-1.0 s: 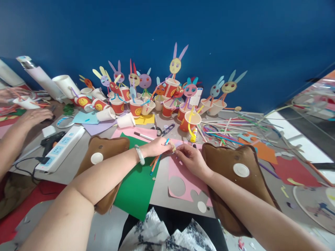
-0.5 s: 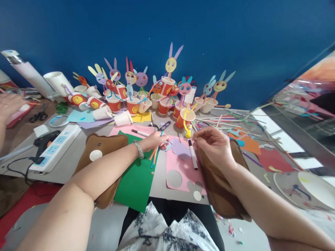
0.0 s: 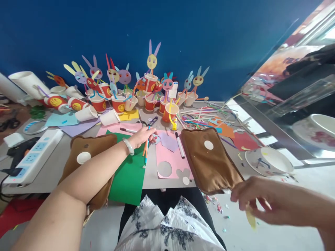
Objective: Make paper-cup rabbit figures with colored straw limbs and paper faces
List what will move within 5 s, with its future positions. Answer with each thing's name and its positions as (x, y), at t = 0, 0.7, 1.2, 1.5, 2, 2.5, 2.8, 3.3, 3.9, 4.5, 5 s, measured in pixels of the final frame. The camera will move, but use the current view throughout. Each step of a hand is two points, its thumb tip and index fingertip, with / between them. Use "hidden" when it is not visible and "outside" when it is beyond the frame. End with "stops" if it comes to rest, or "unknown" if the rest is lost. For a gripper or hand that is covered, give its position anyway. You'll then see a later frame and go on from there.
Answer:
bundle of blue and orange straws: (147, 145) (152, 142) (149, 146) (152, 144) (158, 135) (155, 134) (151, 130) (144, 124) (142, 125) (142, 151) (145, 151)
left hand: (157, 128)/(157, 134) (153, 120)/(157, 126) (154, 124)/(158, 127) (157, 132)/(163, 125) (160, 129)/(158, 128) (155, 126)/(153, 126) (149, 123)/(148, 123) (140, 114)/(142, 118) (139, 114)/(144, 119) (151, 145)/(148, 149) (152, 144)/(151, 147)
right hand: (235, 183)/(240, 186) (154, 144)/(157, 144) (150, 142)/(153, 142) (152, 140)/(159, 137) (159, 131)/(162, 127) (161, 128)/(162, 128) (157, 139)/(153, 140) (153, 143)/(150, 137) (153, 142)/(151, 139) (159, 129)/(156, 130) (153, 124)/(152, 123)

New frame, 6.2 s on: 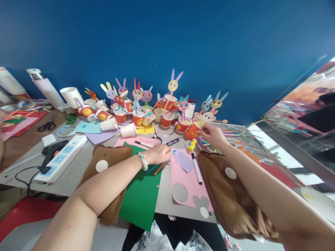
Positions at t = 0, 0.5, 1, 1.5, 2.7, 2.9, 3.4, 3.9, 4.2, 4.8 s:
bundle of blue and orange straws: (161, 164) (162, 164) (162, 165) (163, 163) (170, 148) (171, 147) (175, 149) (178, 151) (178, 149) (176, 148)
red cup rabbit with yellow straw arms: (194, 131) (202, 125) (251, 110) (224, 122) stops
left hand: (170, 153)/(166, 157) (169, 152)/(166, 158) (169, 153)/(167, 158) (167, 152)/(166, 157) (169, 138)/(170, 140) (172, 138)/(171, 140) (173, 137)/(172, 143) (173, 143)/(169, 147) (175, 142)/(174, 146) (171, 142)/(169, 145)
right hand: (199, 131)/(200, 132) (208, 128)/(209, 128) (253, 113)/(251, 112) (229, 121)/(226, 119) (167, 145)/(171, 144) (170, 144)/(171, 148) (174, 145)/(173, 149) (172, 148)/(175, 152) (174, 147)/(175, 151) (173, 149)/(176, 154)

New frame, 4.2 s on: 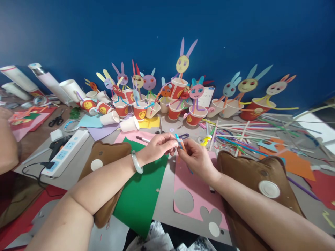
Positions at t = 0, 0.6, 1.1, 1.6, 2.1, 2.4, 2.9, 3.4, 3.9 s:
bundle of blue and orange straws: (183, 150) (180, 149) (179, 148) (186, 154) (190, 157) (186, 163) (187, 148) (182, 152) (186, 151)
left hand: (179, 142)/(178, 147) (173, 142)/(171, 146) (169, 137)/(165, 141) (173, 133)/(170, 139) (175, 132)/(174, 128) (179, 141)/(173, 144) (172, 133)/(167, 137) (164, 126)/(161, 131) (156, 121)/(152, 125)
right hand: (178, 147)/(180, 151) (177, 149)/(181, 155) (177, 149)/(179, 154) (177, 147)/(177, 156) (178, 148)/(183, 161) (175, 158)/(183, 172) (179, 142)/(181, 153) (175, 149)/(181, 161) (177, 144)/(182, 156)

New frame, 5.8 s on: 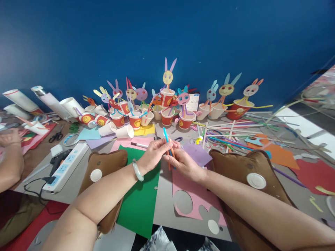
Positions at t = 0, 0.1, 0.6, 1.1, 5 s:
bundle of blue and orange straws: (169, 148) (164, 144) (165, 145) (170, 145) (179, 168)
left hand: (172, 141)/(176, 146) (166, 135)/(169, 139) (169, 138)/(172, 142) (175, 146)/(173, 150) (181, 175)/(179, 177)
right hand: (164, 155)/(170, 163) (168, 151)/(173, 155) (172, 143)/(171, 138) (180, 141)/(183, 133) unknown

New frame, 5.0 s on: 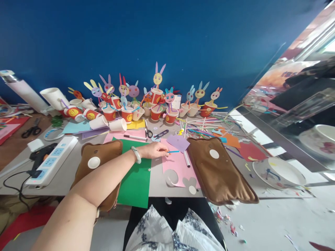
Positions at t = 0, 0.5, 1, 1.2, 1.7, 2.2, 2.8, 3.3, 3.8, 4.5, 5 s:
bundle of blue and orange straws: (169, 151) (169, 151) (169, 152) (168, 154) (150, 123) (146, 122) (149, 128) (149, 133) (149, 132) (165, 150) (163, 148)
small lilac paper piece: (178, 143) (178, 143) (178, 143) (178, 143) (177, 136) (189, 135) (190, 129) (194, 133) stops
left hand: (171, 155)/(169, 158) (171, 156)/(167, 158) (171, 157)/(168, 159) (171, 158)/(167, 160) (153, 121)/(154, 126) (149, 118)/(151, 123) (152, 120)/(153, 125) (151, 121)/(151, 125) (152, 122)/(151, 126) (172, 138)/(170, 144) (168, 145)/(165, 144)

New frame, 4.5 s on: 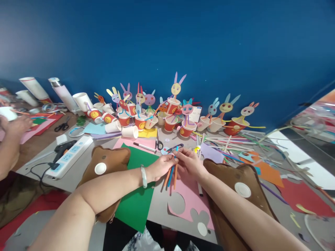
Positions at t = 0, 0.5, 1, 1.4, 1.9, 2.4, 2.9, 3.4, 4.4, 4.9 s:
left hand: (182, 158)/(180, 164) (177, 164)/(174, 162) (180, 158)/(176, 161) (181, 159)/(178, 163) (180, 156)/(177, 160) (179, 158)/(176, 160) (181, 157)/(178, 161) (179, 154)/(178, 160) (181, 157)/(184, 159) (180, 159)/(185, 166)

